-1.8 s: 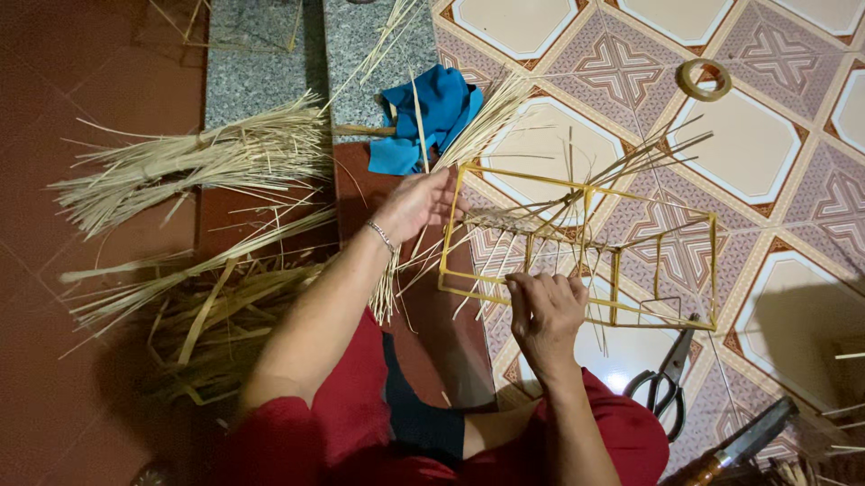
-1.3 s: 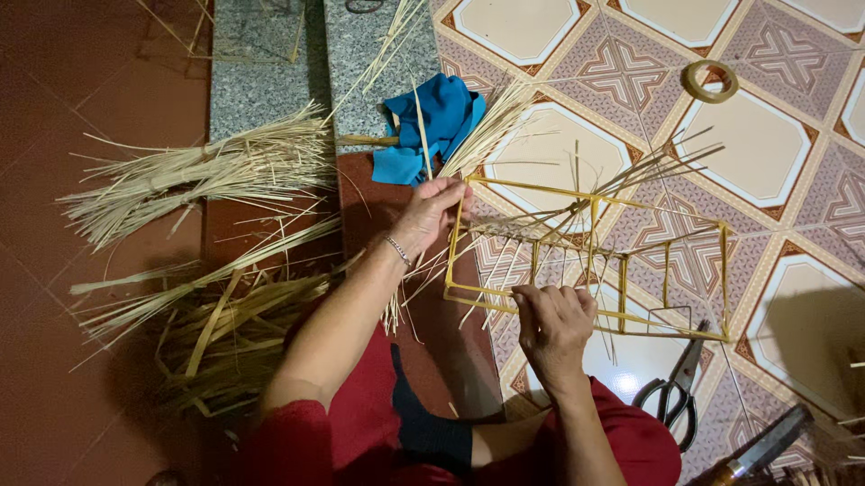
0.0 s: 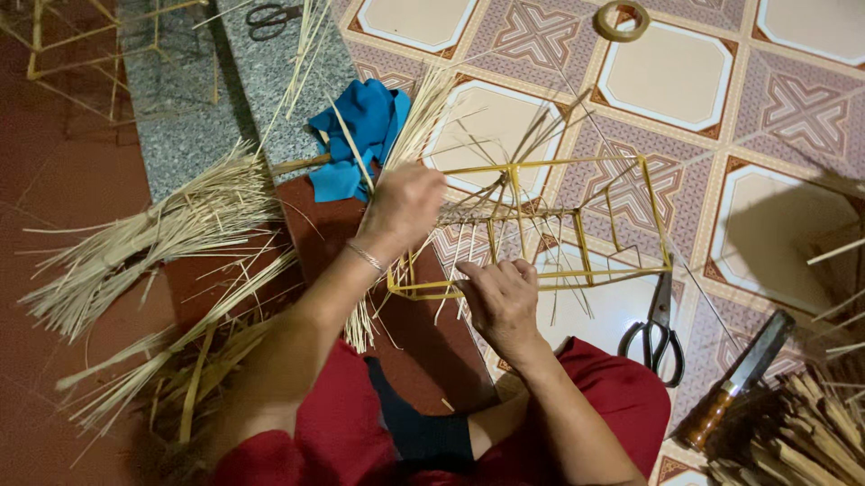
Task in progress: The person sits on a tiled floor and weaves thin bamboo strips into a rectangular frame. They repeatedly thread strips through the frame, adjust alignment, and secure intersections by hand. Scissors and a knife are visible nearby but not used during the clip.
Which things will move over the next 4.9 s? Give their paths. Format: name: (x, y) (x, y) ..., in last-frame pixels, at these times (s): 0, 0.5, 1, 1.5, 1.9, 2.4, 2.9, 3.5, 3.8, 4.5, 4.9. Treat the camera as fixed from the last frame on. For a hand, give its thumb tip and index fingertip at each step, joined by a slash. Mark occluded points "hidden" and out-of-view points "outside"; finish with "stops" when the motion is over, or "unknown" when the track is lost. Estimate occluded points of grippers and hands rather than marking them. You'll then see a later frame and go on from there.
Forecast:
yellow rectangular frame with bamboo strips: (530, 227) (527, 225) (523, 230) (524, 233) (525, 240) (521, 236) (523, 238) (545, 233) (564, 238) (557, 182) (542, 197)
left hand: (440, 183)/(444, 185) (511, 175)/(504, 182) (510, 170)/(502, 182) (505, 186)/(487, 198) (388, 240)/(384, 234) (390, 273)/(405, 282) (398, 275)/(395, 286) (411, 246)/(425, 247) (432, 245)/(442, 254) (559, 205)/(572, 195) (546, 211)/(553, 204)
right hand: (458, 280)/(460, 265) (462, 281)/(466, 274) (462, 278)/(468, 270) (466, 280)/(467, 272) (458, 287)/(465, 281) (456, 282)/(464, 281) (457, 284)/(461, 282) (498, 283)/(502, 289) (551, 294)/(556, 298) (666, 264)/(635, 280) (671, 266)/(618, 259)

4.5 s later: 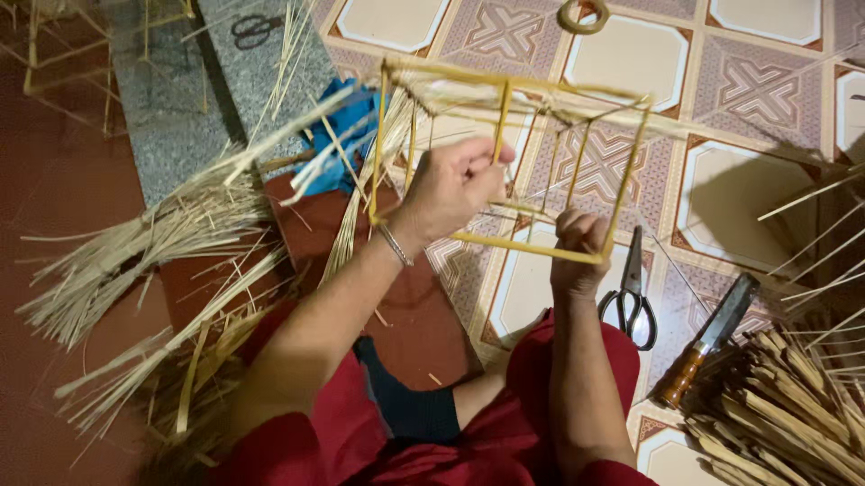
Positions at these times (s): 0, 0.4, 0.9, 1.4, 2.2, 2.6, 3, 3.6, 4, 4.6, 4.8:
yellow rectangular frame with bamboo strips: (503, 155) (493, 172) (500, 166) (501, 171) (485, 171) (490, 164) (492, 174) (489, 176) (485, 169) (480, 166) (476, 173)
left hand: (500, 169)/(511, 161) (494, 181)/(501, 176) (507, 241)/(506, 236) (513, 249)/(511, 246) (530, 246)/(527, 246) (531, 244)/(531, 230) (485, 148)/(492, 136) (472, 120)/(481, 109) (478, 129)/(469, 124) (483, 124)/(486, 131) (477, 124)/(483, 132)
right hand: (607, 225)/(584, 245) (611, 226)/(566, 226) (589, 221)/(573, 218) (591, 224)/(574, 222) (567, 225)/(563, 212) (546, 240)/(569, 203) (549, 245)/(572, 207) (543, 251)/(566, 212) (524, 253)/(552, 213) (508, 260)/(536, 221) (513, 260)/(537, 223)

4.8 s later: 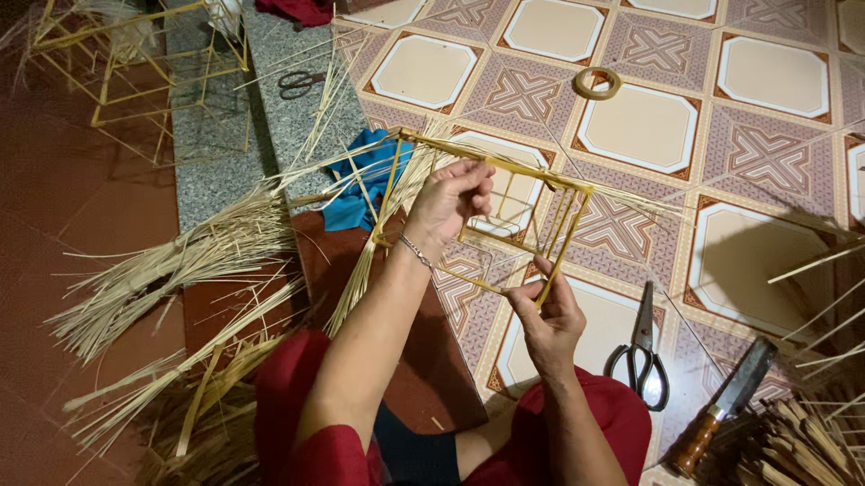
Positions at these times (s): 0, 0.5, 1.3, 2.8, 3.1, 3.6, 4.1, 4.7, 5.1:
yellow rectangular frame with bamboo strips: (482, 209) (481, 206) (466, 231) (474, 234) (478, 233) (469, 230) (477, 225) (478, 222) (490, 216)
left hand: (484, 164)/(490, 171) (457, 160)/(462, 147) (435, 176)/(425, 189) (469, 177)/(457, 186) (491, 192)/(483, 188) (515, 190)/(510, 196) (524, 185)/(534, 186) (576, 197)/(575, 195) (529, 192)/(539, 165)

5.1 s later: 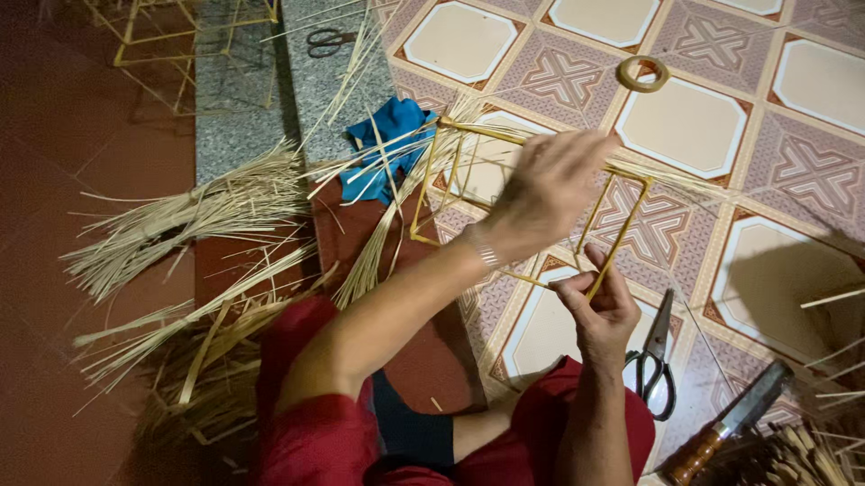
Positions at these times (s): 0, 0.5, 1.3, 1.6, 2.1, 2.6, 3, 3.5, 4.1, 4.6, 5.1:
yellow rectangular frame with bamboo strips: (530, 200) (526, 197) (533, 193) (537, 193) (546, 192) (541, 195) (537, 200) (536, 200) (552, 191) (610, 142) (561, 153)
left hand: (581, 178)/(598, 150) (416, 204)/(421, 197) (422, 215)/(419, 202) (431, 226)/(420, 225) (452, 244)/(452, 245) (466, 263)/(459, 263) (465, 254)/(458, 252) (460, 255)/(458, 254) (436, 219)/(447, 221) (421, 175)/(424, 164) (482, 161)/(482, 152)
right hand: (564, 286)/(591, 248) (565, 282)/(589, 245) (571, 276)/(597, 242) (571, 274)/(598, 240) (583, 275)/(606, 242) (577, 276)/(600, 238) (576, 281)/(600, 244) (575, 275)/(598, 240) (596, 271)/(619, 241) (706, 277)/(692, 263) (662, 268)/(647, 271)

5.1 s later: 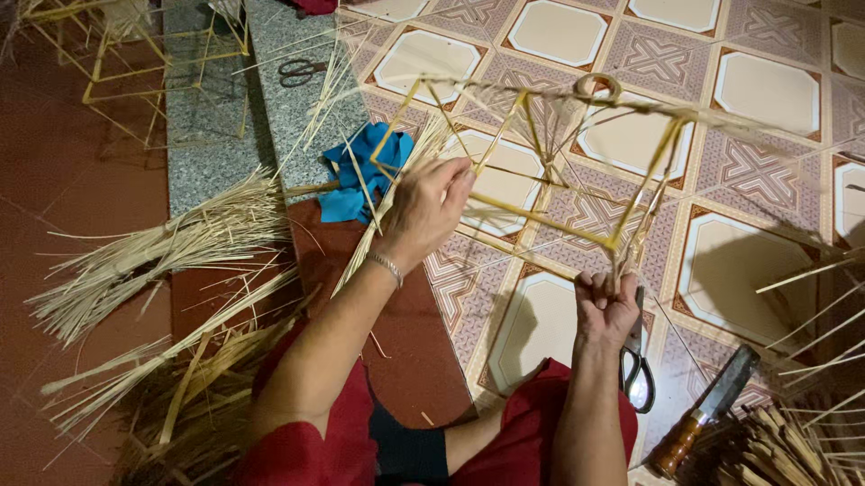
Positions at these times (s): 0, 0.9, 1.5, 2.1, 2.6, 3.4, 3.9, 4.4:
yellow rectangular frame with bamboo strips: (538, 169) (526, 208) (535, 220) (523, 249) (509, 238) (528, 206) (545, 209) (513, 180)
left hand: (465, 178)/(464, 170) (491, 195)/(504, 197) (499, 208)/(501, 204) (493, 193)/(503, 198) (489, 185)/(486, 197) (487, 224)/(481, 242) (487, 247)/(482, 257) (486, 215)/(489, 215)
right hand: (639, 273)/(625, 277) (633, 272)/(615, 275) (631, 272)/(621, 276) (631, 272)/(615, 274) (627, 273)/(614, 282) (635, 280)/(627, 281) (653, 280)/(639, 279) (607, 260)/(594, 249)

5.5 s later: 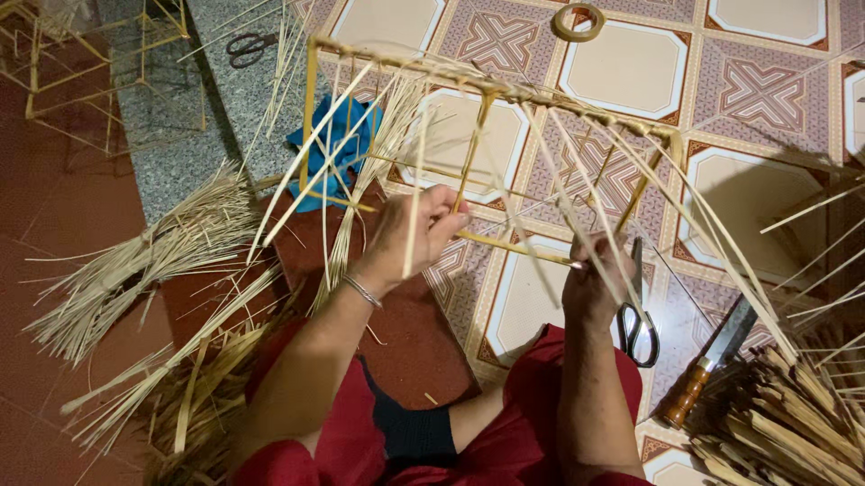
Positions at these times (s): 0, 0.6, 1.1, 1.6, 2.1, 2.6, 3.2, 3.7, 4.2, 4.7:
yellow rectangular frame with bamboo strips: (484, 155) (500, 148) (503, 139) (487, 153) (511, 126) (541, 127) (526, 171) (549, 179) (528, 208) (526, 192)
left hand: (464, 215)/(460, 210) (479, 224)/(453, 226) (495, 228)/(504, 218) (495, 233)/(501, 239) (491, 231)/(517, 207) (340, 135)/(343, 113) (369, 164)/(396, 166) (380, 174)/(380, 197) (358, 153)/(379, 164) (363, 167)/(384, 164)
right hand: (622, 239)/(590, 254) (617, 235)/(593, 253) (621, 233)/(592, 247) (609, 233)/(583, 245) (631, 232)/(600, 248) (663, 232)/(630, 251) (666, 230)/(634, 254) (671, 231)/(646, 255) (672, 235)/(642, 257) (668, 238)/(644, 247)

